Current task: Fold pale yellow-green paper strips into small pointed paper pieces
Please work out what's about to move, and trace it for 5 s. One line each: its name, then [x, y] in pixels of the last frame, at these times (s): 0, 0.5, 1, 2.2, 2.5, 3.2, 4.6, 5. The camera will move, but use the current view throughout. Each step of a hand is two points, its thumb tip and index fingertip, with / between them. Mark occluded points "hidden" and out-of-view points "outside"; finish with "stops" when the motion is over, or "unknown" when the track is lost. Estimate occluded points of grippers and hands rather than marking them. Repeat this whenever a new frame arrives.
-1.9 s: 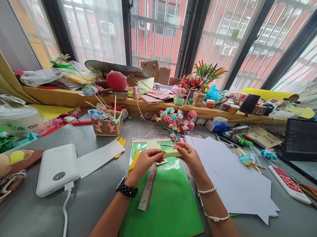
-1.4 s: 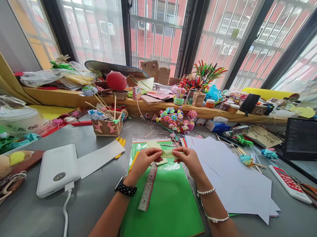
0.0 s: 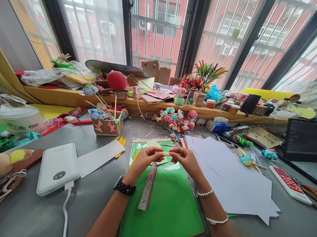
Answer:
narrow folded yellow-green paper strip: [166, 153] [165, 153] [163, 152] [161, 150] [161, 152] [160, 153] [135, 148] [135, 148]
wide pale yellow-green paper strip: [162, 161] [162, 161] [162, 161] [162, 161] [162, 161] [162, 161] [155, 151] [157, 147]
left hand: [164, 154]/[165, 152] [163, 151]/[163, 150] [166, 153]/[166, 152] [163, 151]/[163, 149] [164, 151]/[163, 154] [157, 147]/[158, 149] [146, 150]/[153, 143] [154, 145]/[156, 150]
right hand: [171, 154]/[169, 153] [171, 154]/[171, 152] [170, 154]/[170, 154] [171, 151]/[171, 150] [167, 156]/[166, 154] [167, 157]/[167, 157] [164, 165]/[159, 157] [171, 158]/[161, 148]

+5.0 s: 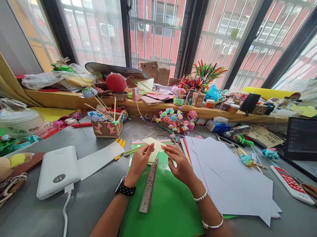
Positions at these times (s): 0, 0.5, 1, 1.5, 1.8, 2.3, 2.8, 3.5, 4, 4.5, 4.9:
wide pale yellow-green paper strip: [155, 149] [161, 147] [155, 148] [166, 163] [167, 165] [168, 166] [168, 168] [162, 156] stops
left hand: [154, 146]/[155, 152] [159, 149]/[161, 150] [157, 147]/[162, 150] [168, 159]/[169, 164] [168, 160]/[169, 163] [169, 160]/[171, 162] [169, 162]/[172, 165] [161, 152]/[163, 153] [161, 151]/[163, 152] [162, 152]/[164, 153] [159, 151]/[160, 154]
right hand: [171, 160]/[160, 150] [169, 153]/[169, 144] [169, 159]/[160, 149] [169, 153]/[166, 152] [169, 153]/[167, 156] [169, 153]/[167, 156] [169, 153]/[169, 157] [165, 157]/[165, 163] [165, 158]/[166, 164] [165, 158]/[165, 162] [168, 154]/[166, 157]

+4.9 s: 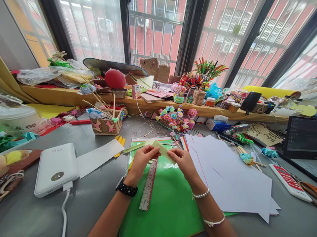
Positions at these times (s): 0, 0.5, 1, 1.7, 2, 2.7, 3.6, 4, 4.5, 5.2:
wide pale yellow-green paper strip: [164, 152] [164, 162] [166, 158] [165, 157] [166, 155] [166, 152] [164, 155] [165, 153] [164, 152] [166, 155]
left hand: [160, 148]/[160, 151] [164, 161]/[165, 162] [163, 157]/[162, 160] [163, 155]/[164, 157] [159, 151]/[160, 154] [159, 151]/[161, 153] [161, 152]/[163, 147] [160, 153]/[161, 155] [153, 149]/[155, 150] [161, 156]/[162, 157]
right hand: [168, 152]/[166, 155] [166, 161]/[164, 164] [173, 152]/[171, 154] [170, 152]/[169, 155] [174, 149]/[173, 151] [177, 148]/[175, 149] [170, 154]/[167, 155] [181, 146]/[178, 147] [174, 151]/[172, 153] [173, 151]/[172, 149]

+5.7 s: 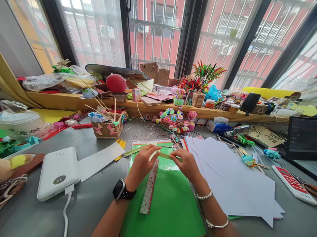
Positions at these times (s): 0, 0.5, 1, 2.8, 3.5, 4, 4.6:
wide pale yellow-green paper strip: [165, 156] [166, 152] [170, 156] [167, 163] [166, 166] [163, 167] [161, 166]
left hand: [158, 153]/[161, 149] [158, 153]/[160, 155] [168, 158]/[170, 157] unknown
right hand: [172, 156]/[169, 157] [181, 149]/[178, 150] [172, 157]/[168, 150] [170, 154]/[168, 153] [170, 156]/[164, 149] [169, 157]/[164, 153] [168, 157]/[163, 153]

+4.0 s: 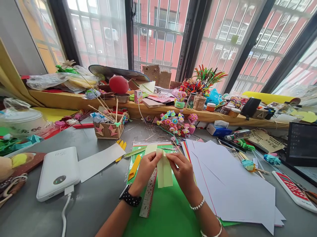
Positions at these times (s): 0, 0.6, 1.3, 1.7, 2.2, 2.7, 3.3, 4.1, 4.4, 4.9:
wide pale yellow-green paper strip: [164, 169] [162, 168] [164, 177] [163, 176] [161, 177] [161, 176] [159, 178] [159, 176] [166, 151] [164, 145]
left hand: [163, 152]/[163, 161] [164, 154]/[165, 156] [170, 163]/[169, 166] [170, 163]/[168, 167] [169, 163]/[166, 168] [168, 162]/[168, 165] [168, 165]/[160, 171] [168, 164]/[164, 170] [161, 153]/[156, 147] [165, 155]/[167, 156]
right hand: [170, 159]/[165, 155] [169, 159]/[164, 155] [169, 158]/[168, 161] [169, 157]/[168, 160] [169, 158]/[171, 165] [169, 157]/[172, 167] [169, 159]/[170, 165] [168, 161]/[170, 165] [177, 152]/[178, 154] [167, 157]/[166, 161]

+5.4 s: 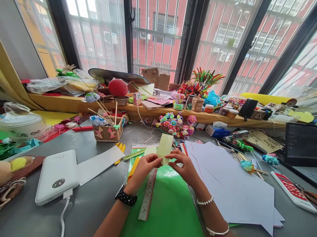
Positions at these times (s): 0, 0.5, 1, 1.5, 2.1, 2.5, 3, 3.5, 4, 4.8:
wide pale yellow-green paper strip: [165, 148] [168, 150] [167, 150] [165, 150] [165, 150] [164, 150] [163, 151] [159, 150] stops
left hand: [164, 158]/[164, 160] [165, 161]/[162, 153] [167, 164]/[162, 154] [167, 163]/[165, 155] [165, 159]/[163, 162] [165, 159]/[164, 162] stops
right hand: [170, 162]/[165, 157] [169, 162]/[167, 162] [167, 160]/[166, 161] [168, 159]/[167, 160] [167, 160]/[167, 161] [169, 159]/[171, 151] [168, 161]/[169, 147] [165, 162]/[165, 167] [165, 162]/[163, 168] [166, 161]/[167, 166]

